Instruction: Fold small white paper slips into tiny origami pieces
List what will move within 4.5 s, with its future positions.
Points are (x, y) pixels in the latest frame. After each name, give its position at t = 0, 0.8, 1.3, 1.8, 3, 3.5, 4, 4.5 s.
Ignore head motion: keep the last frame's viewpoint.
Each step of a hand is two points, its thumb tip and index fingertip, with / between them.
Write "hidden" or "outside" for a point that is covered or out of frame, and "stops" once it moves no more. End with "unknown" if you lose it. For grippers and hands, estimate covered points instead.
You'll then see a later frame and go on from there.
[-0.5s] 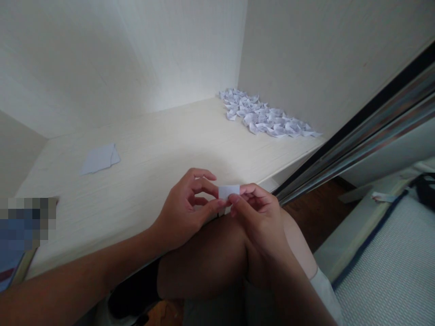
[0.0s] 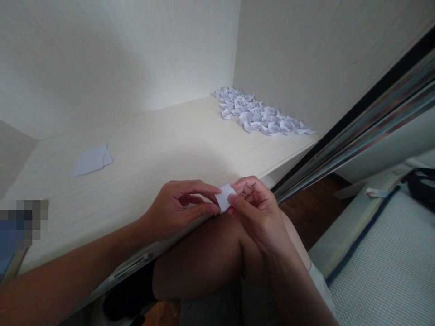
small white folded origami piece: (226, 197) (223, 202) (220, 197) (220, 193) (219, 192) (218, 194) stops
left hand: (218, 210)/(223, 194) (215, 208)/(221, 198) (214, 204)/(222, 200) (217, 203)/(218, 201) (218, 200)/(218, 197) (216, 199)/(216, 197) stops
right hand: (229, 194)/(235, 188) (219, 216)/(224, 194) (220, 206)/(221, 196) (219, 202)/(222, 200) (230, 195)/(226, 200) (222, 198)/(227, 194) (220, 199)/(221, 190) (216, 201)/(217, 194)

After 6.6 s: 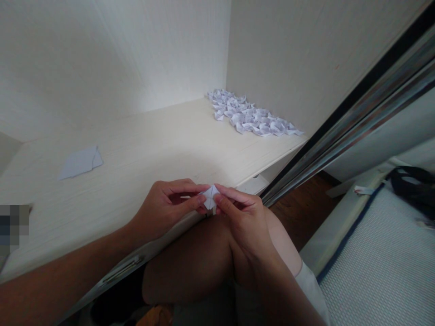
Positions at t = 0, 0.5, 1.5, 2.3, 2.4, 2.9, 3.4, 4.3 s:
left hand: (208, 198)/(214, 189) (210, 200)/(207, 194) (213, 212)/(215, 196) (212, 202)/(213, 200) (212, 202)/(213, 200) (210, 203)/(210, 198) (212, 200)/(213, 196) (210, 198)/(210, 200)
right hand: (212, 195)/(213, 184) (207, 204)/(210, 188) (212, 207)/(212, 194) (214, 200)/(213, 200) (214, 199)/(212, 201) (213, 201)/(214, 198) (212, 200)/(214, 198) (211, 197)/(217, 192)

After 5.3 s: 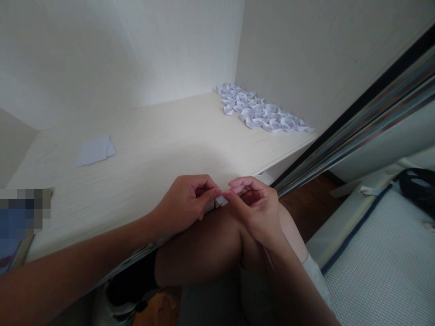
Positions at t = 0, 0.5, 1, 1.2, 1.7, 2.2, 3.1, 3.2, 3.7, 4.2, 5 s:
small white folded origami piece: (222, 197) (225, 192) (225, 183) (225, 182) (225, 183) (227, 190) (222, 194) (222, 195) (223, 201) (224, 201) (222, 187)
left hand: (224, 190)/(219, 200) (228, 195)/(232, 188) (225, 182)/(227, 175) (224, 179)/(226, 174) (222, 177)/(221, 177) (225, 184)/(227, 180) (222, 197)/(225, 186) (223, 198)/(225, 188) (226, 205)/(225, 197) (229, 203)/(225, 195) (227, 186)/(222, 184)
right hand: (224, 192)/(229, 186) (231, 185)/(235, 181) (229, 186)/(233, 177) (229, 185)/(231, 176) (227, 186)/(228, 180) (234, 187)/(236, 182) (223, 198)/(226, 189) (222, 198)/(225, 190) (221, 203)/(225, 198) (223, 200)/(223, 195) (227, 187)/(222, 181)

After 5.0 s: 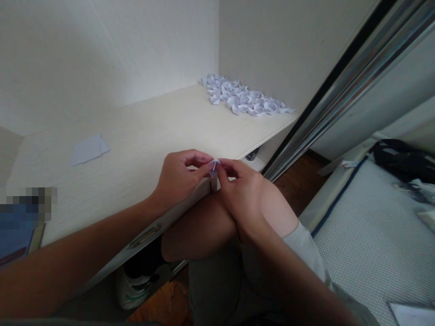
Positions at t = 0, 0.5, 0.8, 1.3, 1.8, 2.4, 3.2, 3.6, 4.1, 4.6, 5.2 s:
small white folded origami piece: (215, 166) (216, 165) (208, 155) (211, 155) (213, 157) (207, 155) (203, 157) (217, 161) (217, 163) (219, 166) (243, 132)
left hand: (219, 163)/(215, 163) (217, 163)/(215, 161) (208, 154)/(208, 153) (214, 157)/(213, 159) (213, 157)/(213, 160) (209, 158)/(210, 153) (212, 160)/(205, 158) (216, 167)/(218, 161) (217, 164)/(217, 166) (219, 166)/(220, 167) (221, 171)/(217, 143)
right hand: (220, 165)/(214, 161) (216, 163)/(217, 160) (211, 157)/(210, 156) (214, 159)/(213, 157) (214, 159)/(213, 158) (212, 163)/(206, 156) (211, 164)/(205, 165) (227, 162)/(223, 166) (225, 160)/(223, 166) (225, 162)/(223, 169) (245, 133)/(242, 135)

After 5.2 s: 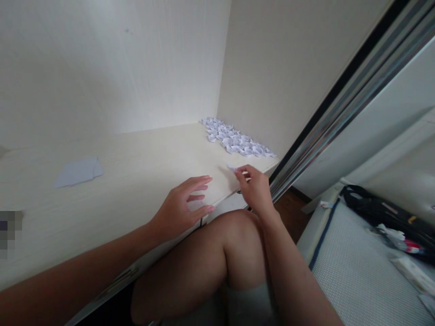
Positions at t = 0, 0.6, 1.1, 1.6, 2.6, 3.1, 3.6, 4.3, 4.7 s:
small white folded origami piece: (234, 170) (244, 156) hidden hidden hidden hidden hidden hidden hidden
white rectangular paper slip: (76, 172) (76, 172) (76, 172) (76, 172) (77, 172) (77, 170) (85, 170) (76, 158) (86, 169)
left hand: (213, 207)/(212, 180) (209, 205)/(216, 194) (226, 257)/(229, 252) (231, 278)/(245, 260) (218, 259)/(223, 250) (220, 258)/(222, 252) (218, 248)/(223, 244) (219, 248)/(220, 247) (221, 252)/(219, 251)
right hand: (235, 171)/(233, 173) (242, 159)/(246, 152) (224, 159)/(226, 156) (89, 181)/(81, 166) (81, 180)/(91, 174) (53, 182)/(85, 166) (83, 176)/(90, 165) (90, 163)/(85, 160) (87, 172)/(95, 166)

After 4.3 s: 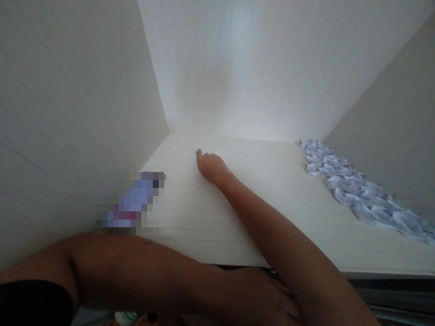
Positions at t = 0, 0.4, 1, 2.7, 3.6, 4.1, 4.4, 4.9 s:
white rectangular paper slip: (197, 152) (198, 162) (201, 161) (208, 146) (245, 165) (240, 156) (238, 155) (244, 166)
white rectangular paper slip: hidden hidden hidden (200, 154) (254, 182) (254, 179) (233, 172) (199, 160)
left hand: outside outside outside (287, 314)/(285, 317) (238, 164)/(234, 170) (239, 161)/(239, 163) (234, 158)/(235, 162) (240, 169)/(240, 169)
right hand: (203, 159)/(199, 154) (198, 164)/(202, 160) (206, 156)/(195, 146) (211, 158)/(209, 159) (243, 170)/(245, 173) (249, 168)/(250, 161) unknown

